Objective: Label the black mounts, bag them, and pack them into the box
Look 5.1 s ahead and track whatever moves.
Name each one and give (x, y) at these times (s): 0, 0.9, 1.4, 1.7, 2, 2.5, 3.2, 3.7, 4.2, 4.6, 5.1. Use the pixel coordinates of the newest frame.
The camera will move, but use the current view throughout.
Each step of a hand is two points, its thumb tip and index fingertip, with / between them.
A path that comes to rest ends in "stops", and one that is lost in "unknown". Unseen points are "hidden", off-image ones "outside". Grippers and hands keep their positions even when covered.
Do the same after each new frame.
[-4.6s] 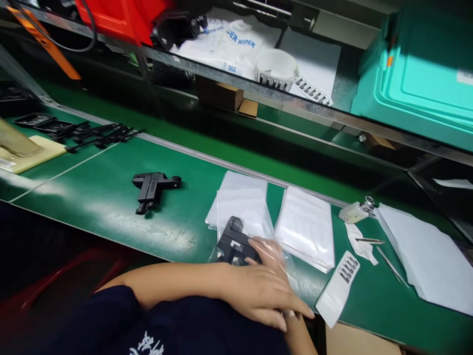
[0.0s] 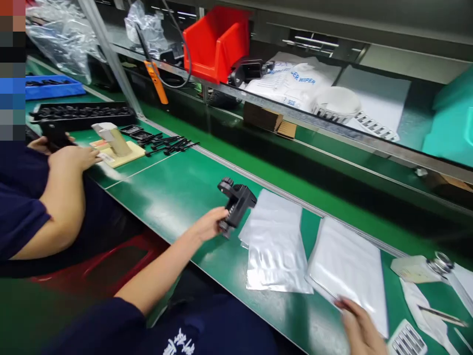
black plastic mount: (236, 205) (297, 280) (298, 282) (283, 280) (277, 277) (272, 264) (283, 271) (285, 267) (290, 272) (274, 243) (298, 283)
left hand: (235, 209)/(234, 216) (297, 283)/(288, 257) (271, 285)/(289, 278) (274, 273)/(276, 247) (266, 284)/(270, 253) (266, 251)/(263, 237) (274, 257)/(274, 245) (275, 260)/(274, 244) (279, 275)/(278, 250) (259, 227)/(263, 232) (286, 286)/(293, 242)
right hand: (318, 286)/(319, 274) (331, 305)/(320, 300) (329, 306)/(336, 294) (317, 311)/(320, 295) (316, 295)/(308, 285) (305, 287)/(300, 271) (316, 280)/(311, 280) (314, 276)/(311, 269) (320, 274)/(312, 272) (277, 306)/(272, 289) (315, 278)/(299, 265)

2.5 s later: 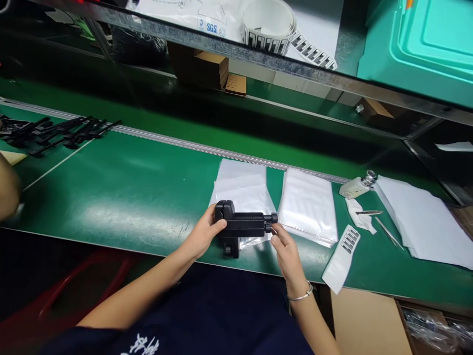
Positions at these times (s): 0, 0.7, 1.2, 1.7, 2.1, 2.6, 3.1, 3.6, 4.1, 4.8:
black plastic mount: (241, 226) (252, 228) (253, 224) (259, 227) (241, 207) (266, 232) (257, 236) (254, 234) (241, 239) (243, 223)
left hand: (228, 218)/(227, 205) (237, 220)/(239, 209) (238, 223)/(239, 208) (245, 234)/(243, 212) (221, 198)/(227, 201) (252, 241)/(254, 200) (252, 217)/(255, 207) (231, 241)/(237, 210) unknown
right hand: (272, 234)/(268, 222) (282, 224)/(279, 225) (280, 221)/(278, 217) (284, 218)/(279, 219) (250, 258)/(243, 247) (280, 223)/(266, 217) unknown

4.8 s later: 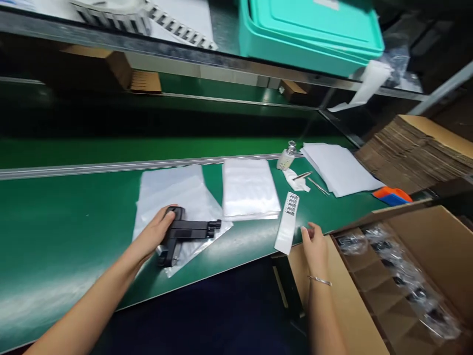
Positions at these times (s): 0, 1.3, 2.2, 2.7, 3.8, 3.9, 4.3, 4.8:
left hand: (178, 209)/(179, 207) (289, 221)/(293, 212) (182, 234)/(186, 218) (182, 235)/(186, 217) (182, 251)/(189, 245) (181, 252)/(184, 248) (191, 248)/(184, 248) (186, 245)/(195, 228)
right hand: (303, 227)/(306, 223) (298, 225)/(296, 224) (202, 227)/(204, 234) (199, 228)/(202, 235) (204, 227)/(203, 224) (208, 232)/(204, 219) (210, 232)/(204, 221) (234, 215)/(231, 202)

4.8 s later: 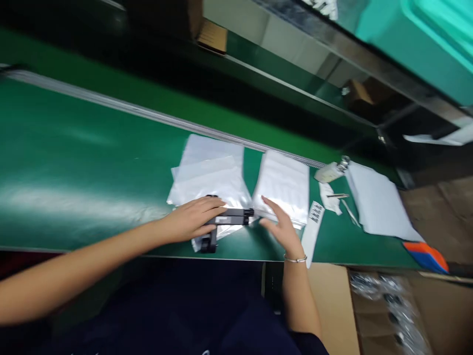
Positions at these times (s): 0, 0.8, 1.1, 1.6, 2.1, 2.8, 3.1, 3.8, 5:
cream-handled utility knife: (338, 196) (363, 199) (280, 234) (272, 234) (272, 229) (340, 217) (347, 218) stops
left hand: (218, 224)/(229, 211) (216, 220)/(228, 209) (220, 219)/(230, 210) (220, 220)/(229, 210) (229, 219)/(230, 213) (227, 217)/(229, 221) (225, 216)/(225, 220) (212, 222)/(219, 206) (215, 223)/(221, 205)
right hand: (268, 214)/(268, 198) (353, 196)/(354, 198) (274, 229)/(268, 225) (262, 227)/(258, 225) (264, 222)/(258, 220) (333, 217)/(335, 209) (312, 217)/(311, 211) (228, 217)/(228, 222) (232, 214)/(232, 222)

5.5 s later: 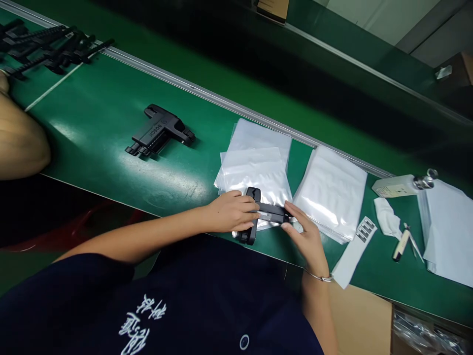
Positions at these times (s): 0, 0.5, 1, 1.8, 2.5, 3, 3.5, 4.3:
black plastic mount: (262, 212) (263, 211) (296, 222) (299, 223) (356, 228) (327, 243) (300, 259) (255, 215)
clear plastic bag: (254, 180) (254, 180) (254, 180) (248, 191) (243, 184) (248, 182) (255, 189) (267, 222)
small barcode label: (265, 216) (263, 214) (293, 231) (304, 215) hidden hidden hidden hidden
left hand: (253, 223)/(259, 218) (253, 227)/(259, 219) (255, 214)/(260, 207) (241, 228)/(249, 229) (232, 211)/(250, 209) (248, 209)/(242, 211) (256, 209)/(257, 212) (320, 279)/(324, 279)
right hand: (278, 220)/(278, 208) (274, 221)/(274, 203) (308, 246)/(331, 242) (325, 237)/(341, 224) (333, 231)/(327, 214) unknown

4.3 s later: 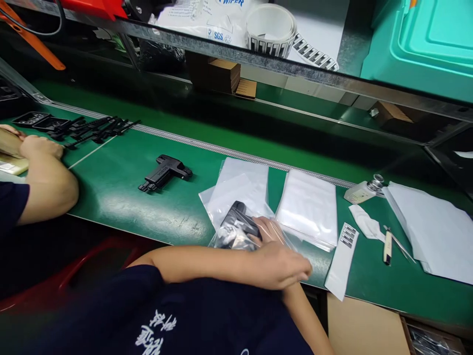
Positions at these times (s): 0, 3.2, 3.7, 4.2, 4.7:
black plastic mount: (166, 172) (180, 173) (270, 236) (272, 240) (266, 236)
left hand: (297, 271)/(301, 272) (186, 166)/(187, 171) (261, 231)/(269, 221) (265, 245)/(265, 221) (253, 248)/(258, 221)

